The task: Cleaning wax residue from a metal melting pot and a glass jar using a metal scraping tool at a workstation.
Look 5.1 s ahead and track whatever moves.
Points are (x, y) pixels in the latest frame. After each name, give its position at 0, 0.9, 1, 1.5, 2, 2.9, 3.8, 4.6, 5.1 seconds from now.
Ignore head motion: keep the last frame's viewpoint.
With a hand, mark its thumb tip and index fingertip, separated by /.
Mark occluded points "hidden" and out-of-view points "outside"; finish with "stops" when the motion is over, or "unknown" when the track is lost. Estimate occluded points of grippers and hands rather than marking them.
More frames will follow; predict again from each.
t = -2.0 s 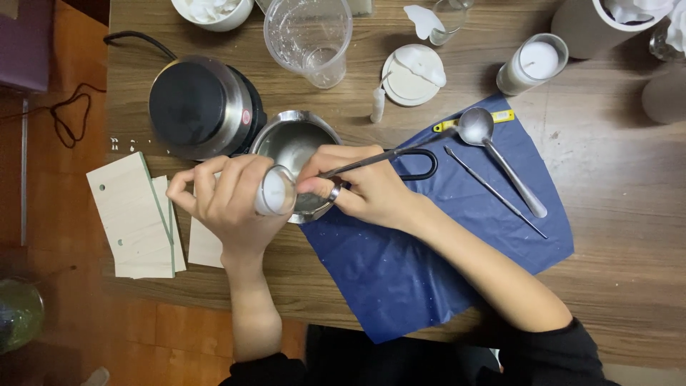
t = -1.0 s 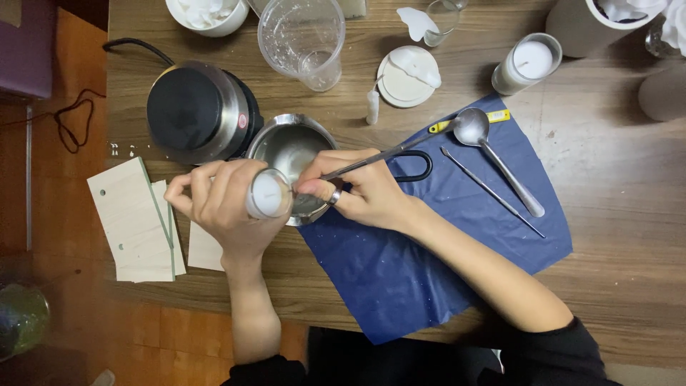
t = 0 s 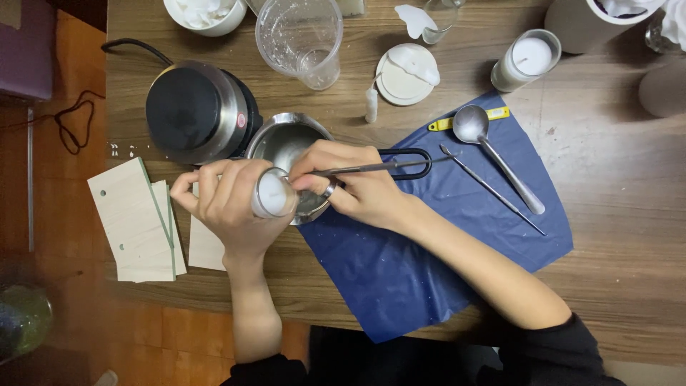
left hand: (279, 169)/(272, 169) (296, 169)/(281, 170) (299, 170)/(279, 167) (296, 171)/(267, 166) (296, 167)/(275, 161) (291, 165)/(274, 163) (288, 168)/(274, 165) (289, 171)/(274, 167) (298, 184)/(267, 173)
right hand: (287, 177)/(288, 187) (294, 182)/(302, 191) (292, 180)/(298, 189) (296, 177)/(303, 182) (292, 181)/(300, 186) (291, 180)/(295, 187) (291, 174)/(291, 179) (291, 180)/(292, 183) (294, 180)/(295, 185)

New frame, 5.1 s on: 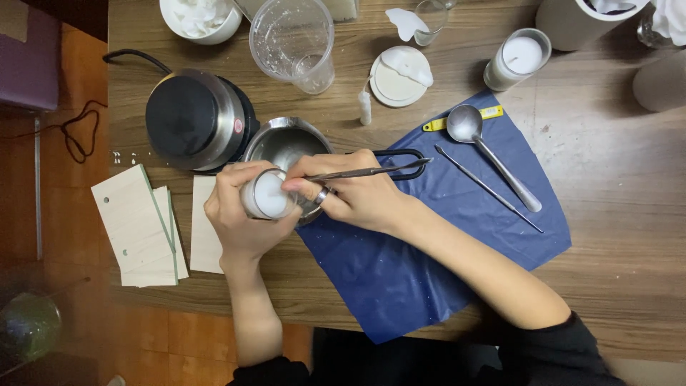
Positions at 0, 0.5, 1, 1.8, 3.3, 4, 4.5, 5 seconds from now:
small glass jar with white candle: (267, 195) (272, 197) (269, 199) (281, 197) stops
long metal scraping tool with flat tip: (359, 173) (367, 175) (362, 177) (354, 172) (348, 174) (345, 170) stops
left hand: (293, 187)/(262, 177) (293, 199)/(275, 166) (297, 208)/(268, 170) (311, 194)/(281, 175) stops
right hand: (287, 182)/(288, 187) (285, 186)/(286, 179) (289, 186)/(288, 186) (291, 184)/(297, 182) (291, 189)/(303, 191) stops

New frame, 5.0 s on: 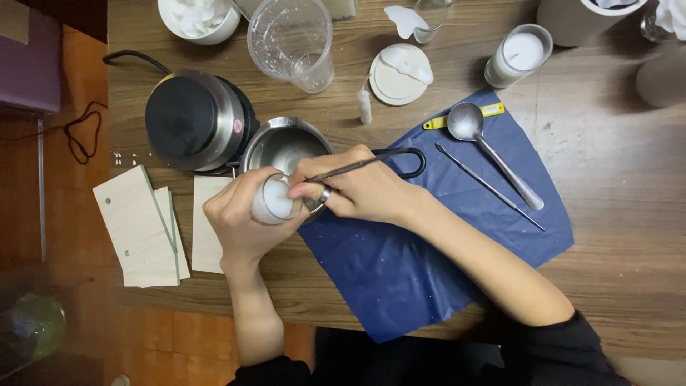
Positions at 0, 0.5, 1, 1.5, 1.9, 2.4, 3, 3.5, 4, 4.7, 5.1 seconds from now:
long metal scraping tool with flat tip: (347, 168) (342, 160) (358, 188) (360, 182) (359, 182) (357, 184) (360, 189) (352, 174) (350, 187) (345, 180) (347, 176)
right hand: (287, 189)/(302, 194) (287, 189)/(301, 194) (286, 198)/(292, 196) (289, 196)/(293, 195) (289, 200)/(295, 196) (291, 200)/(294, 199) (290, 202)/(292, 201) (289, 200)/(299, 198) (289, 203)/(294, 199) (290, 197)/(299, 200) (288, 195)/(301, 200)

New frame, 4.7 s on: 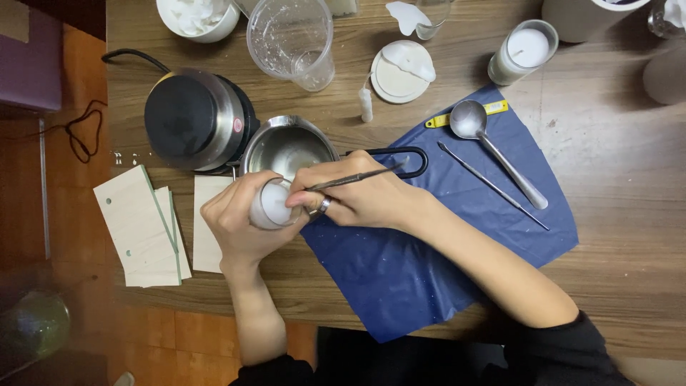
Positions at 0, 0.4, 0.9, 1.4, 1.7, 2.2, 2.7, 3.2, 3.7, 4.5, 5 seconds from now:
long metal scraping tool with flat tip: (345, 180) (347, 176) (353, 177) (346, 165) (348, 174) (349, 168) (351, 173) (349, 177) (352, 168) (354, 165) (359, 184)

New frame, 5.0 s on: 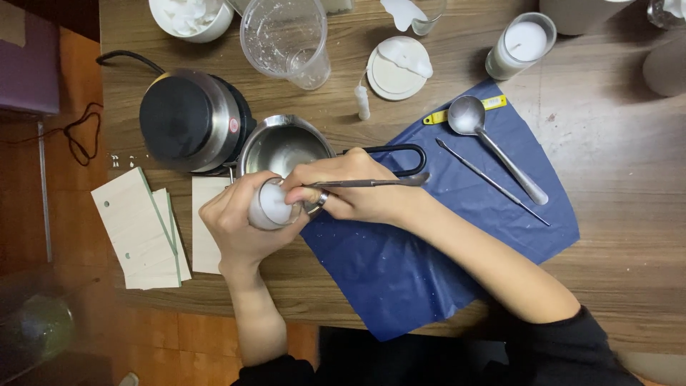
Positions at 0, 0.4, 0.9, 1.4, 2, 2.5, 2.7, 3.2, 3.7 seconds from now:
small glass jar with white candle: (273, 204) (273, 206) (275, 206) (273, 206) (272, 205) (275, 202) (269, 196) (257, 190) (273, 199)
long metal scraping tool with flat tip: (355, 183) (361, 194) (358, 184) (350, 178) (345, 181) (346, 149) (349, 128) (355, 181) (362, 159)
left hand: (303, 197)/(276, 180) (300, 199)/(275, 183) (301, 200)/(278, 184) (305, 199)/(278, 184) (307, 198)/(277, 181) (295, 189)/(273, 178) (287, 174)/(271, 171) (274, 168)/(250, 164) (303, 192)/(268, 178)
right hand: (285, 201)/(290, 199) (283, 206)/(284, 200) (283, 204)/(287, 202) (285, 197)/(290, 200) (288, 195)/(290, 199) (285, 180)/(295, 191) (287, 171)/(299, 182) (293, 176)/(287, 179) (282, 179)/(281, 179)

